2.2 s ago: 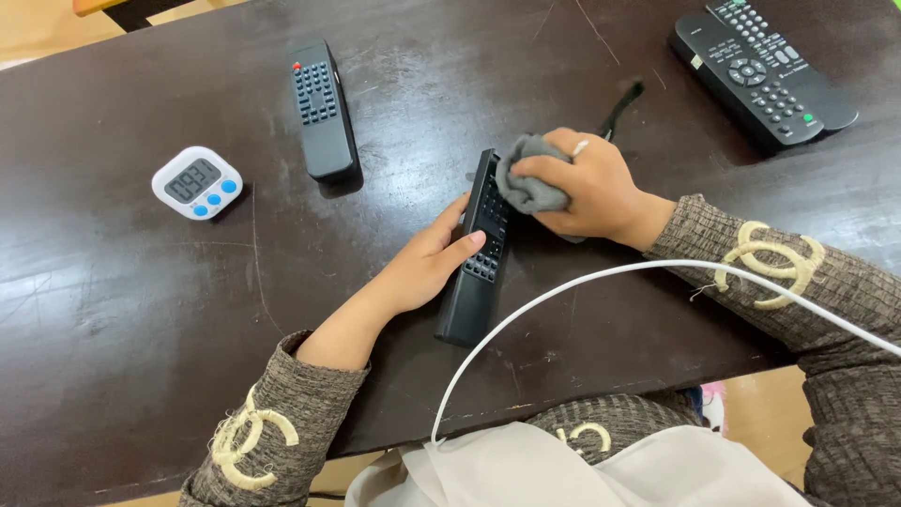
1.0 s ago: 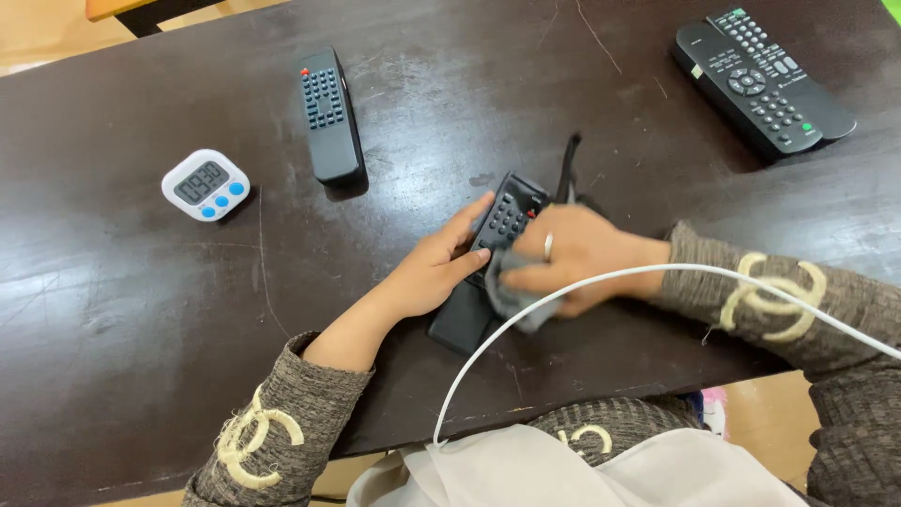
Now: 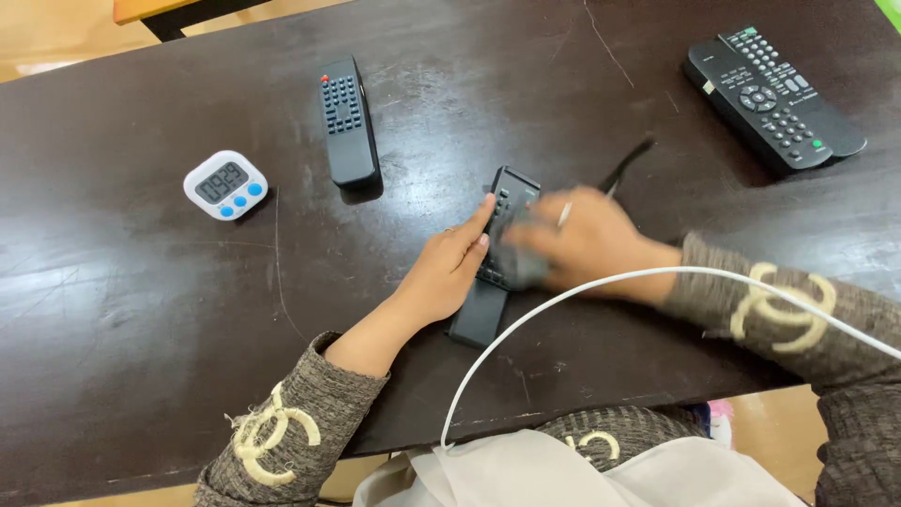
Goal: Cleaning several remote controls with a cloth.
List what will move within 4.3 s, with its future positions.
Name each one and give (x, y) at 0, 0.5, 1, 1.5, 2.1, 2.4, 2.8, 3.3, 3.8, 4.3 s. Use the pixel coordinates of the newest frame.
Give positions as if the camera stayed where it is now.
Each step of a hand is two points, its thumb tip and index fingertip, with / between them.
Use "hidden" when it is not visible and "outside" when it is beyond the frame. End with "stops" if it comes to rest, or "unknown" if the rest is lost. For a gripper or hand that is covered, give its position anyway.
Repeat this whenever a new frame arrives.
gray cleaning cloth: (525, 253) (538, 186) (520, 223) (513, 360) (514, 277) (507, 309) (513, 262) (526, 199) (511, 364) (528, 196)
right hand: (528, 267)/(509, 240) (543, 214)/(526, 176) (544, 236)/(504, 219) (523, 347)/(488, 347) (525, 275)/(500, 263) (530, 304)/(498, 299) (526, 266)/(500, 244) (543, 222)/(516, 186) (526, 359)/(492, 354) (545, 218)/(521, 185)

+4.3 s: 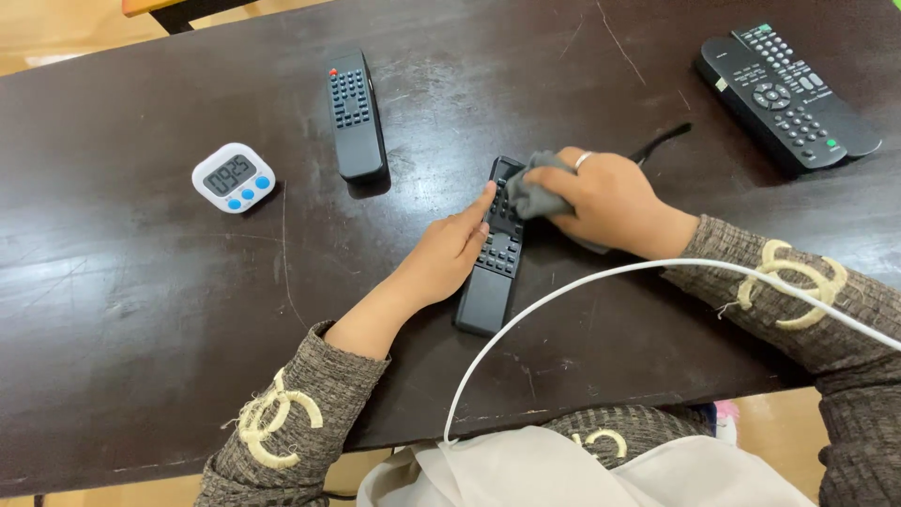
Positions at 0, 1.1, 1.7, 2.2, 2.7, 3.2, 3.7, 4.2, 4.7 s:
slim black remote with red button: (497, 248) (486, 273) (485, 276) (490, 268) (491, 280) (493, 279) (494, 280) (495, 277) (488, 281)
gray cleaning cloth: (535, 192) (519, 268) (518, 260) (528, 233) (531, 253) (538, 248) (535, 248) (533, 232) (522, 292)
left hand: (487, 229)/(493, 180) (473, 216)/(485, 192) (482, 216)/(502, 199) (488, 215)/(495, 192) (495, 223)/(509, 203) (496, 224)/(519, 207) (499, 227)/(519, 209) (498, 223)/(515, 204) (502, 232)/(515, 203)
right hand: (552, 214)/(529, 181) (539, 294)/(501, 250) (541, 287)/(499, 246) (539, 252)/(507, 214) (539, 273)/(505, 236) (531, 266)/(519, 227) (534, 264)/(520, 230) (537, 247)/(516, 214) (526, 296)/(503, 282)

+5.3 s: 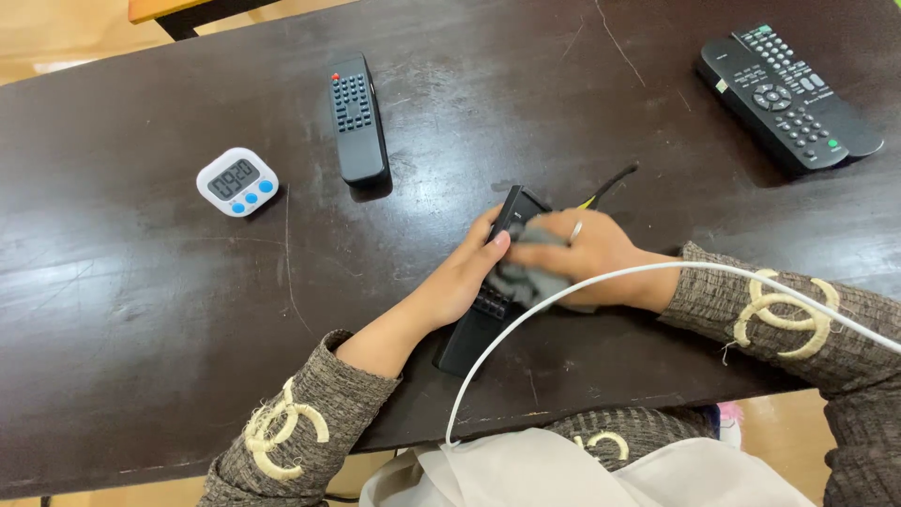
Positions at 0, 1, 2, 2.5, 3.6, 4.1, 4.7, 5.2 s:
gray cleaning cloth: (532, 270) (531, 230) (528, 257) (529, 242) (532, 234) (530, 246) (534, 236) (526, 246)
right hand: (531, 283)/(509, 256) (535, 243)/(511, 208) (531, 263)/(505, 235) (528, 257)/(508, 222) (539, 257)/(510, 214) (530, 263)/(506, 225) (532, 255)/(511, 216) (526, 265)/(503, 225)

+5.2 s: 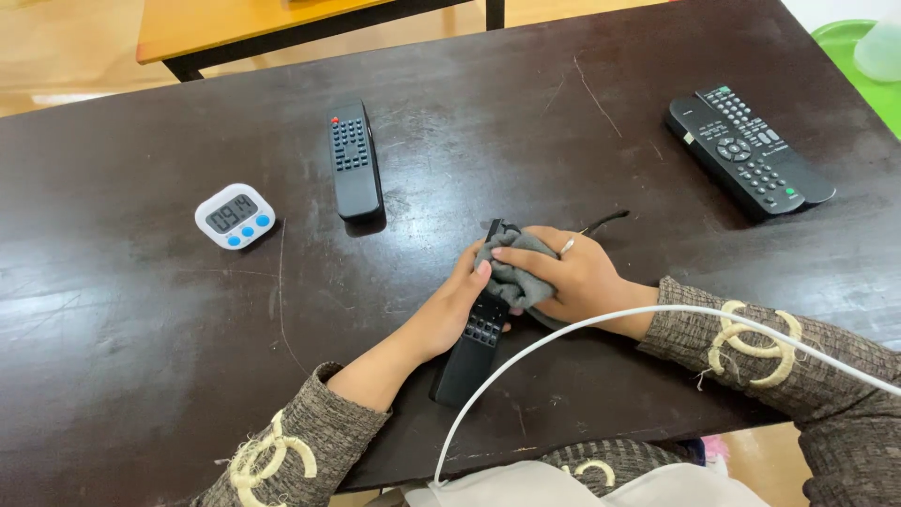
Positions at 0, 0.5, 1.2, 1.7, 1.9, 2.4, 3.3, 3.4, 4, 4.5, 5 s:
gray cleaning cloth: (517, 273) (517, 260) (527, 267) (516, 324) (519, 326) (517, 317) (515, 310) (515, 307) (517, 308) (521, 301) (516, 313)
right hand: (516, 291)/(496, 253) (525, 281)/(497, 244) (533, 268)/(516, 259) (527, 334)/(507, 316) (526, 344)/(510, 317) (524, 330)/(506, 302) (518, 321)/(496, 294) (519, 317)/(494, 292) (526, 313)/(496, 292) (520, 307)/(504, 287) (528, 328)/(506, 302)

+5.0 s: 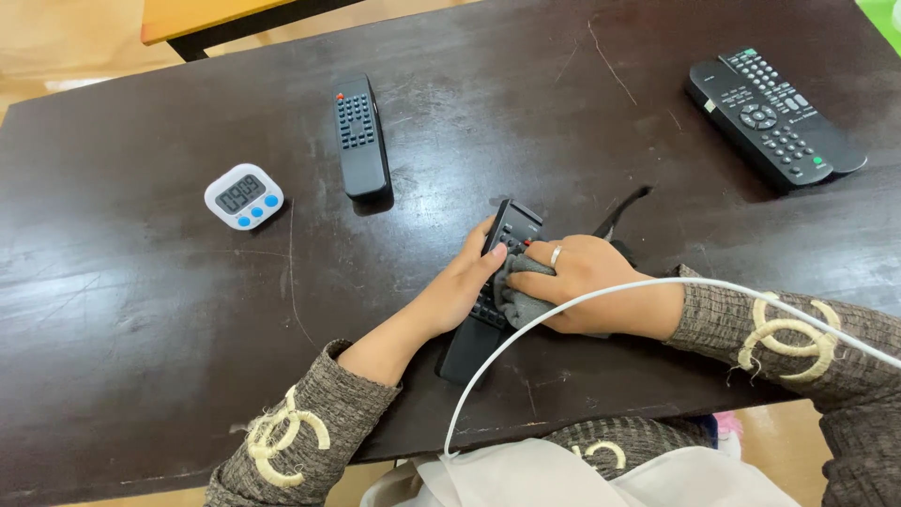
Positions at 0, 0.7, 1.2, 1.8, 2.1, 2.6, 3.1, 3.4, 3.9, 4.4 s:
slim black remote with red button: (489, 294) (493, 300) (488, 298) (490, 299) (492, 299) (490, 299) (494, 302) (499, 308) (501, 312) (500, 300)
left hand: (499, 248)/(505, 216) (516, 264)/(516, 214) (488, 238)/(513, 216) (495, 245)/(514, 218) (501, 250)/(518, 218) (502, 250)/(514, 217) (511, 261)/(514, 215) (518, 273)/(521, 224) (514, 265)/(522, 225) (498, 250)/(489, 212)
right hand: (536, 309)/(513, 283) (534, 293)/(514, 275) (537, 301)/(508, 280) (538, 300)/(498, 271) (553, 320)/(519, 300) (532, 315)/(507, 289) (534, 299)/(509, 280) (533, 300)/(520, 283) (530, 309)/(513, 286) (529, 328)/(509, 275)

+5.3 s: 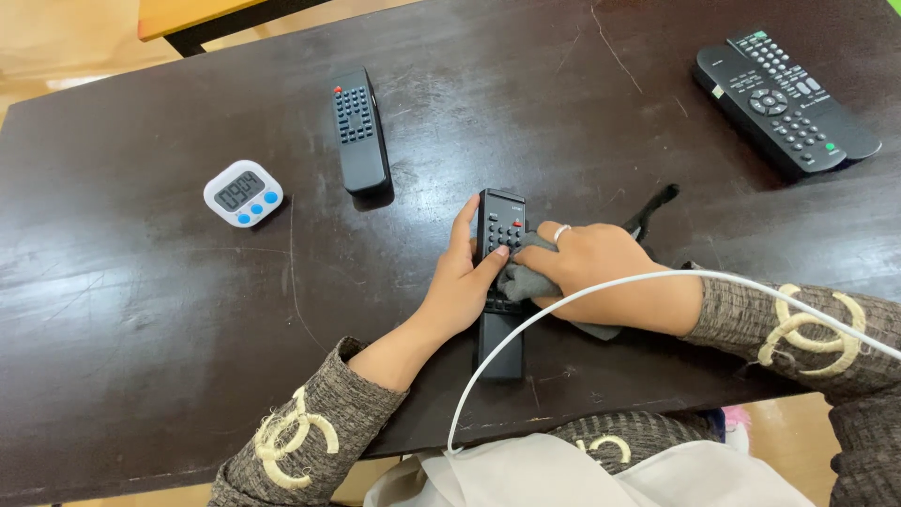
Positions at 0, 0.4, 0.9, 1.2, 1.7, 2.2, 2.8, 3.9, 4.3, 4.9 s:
slim black remote with red button: (501, 286) (501, 285) (478, 265) (480, 268) (483, 274) (469, 252) (484, 266) (439, 231) (494, 270) (491, 295)
gray cleaning cloth: (527, 276) (533, 270) (523, 264) (526, 270) (529, 281) (531, 264) (526, 261) (523, 353) (529, 318) (527, 316)
left hand: (502, 252)/(476, 195) (503, 252)/(477, 196) (472, 226)/(442, 179) (476, 225)/(452, 181) (483, 231)/(466, 186) (460, 229)/(415, 173) (480, 238)/(442, 179) (434, 210)/(368, 164) (491, 246)/(462, 179) (496, 249)/(490, 201)
right hand: (542, 304)/(526, 258) (542, 295)/(529, 257) (541, 295)/(504, 246) (544, 302)/(501, 252) (544, 307)/(502, 263) (538, 291)/(510, 248) (542, 288)/(501, 245) (557, 357)/(493, 348) (536, 303)/(499, 306) (535, 320)/(505, 311)

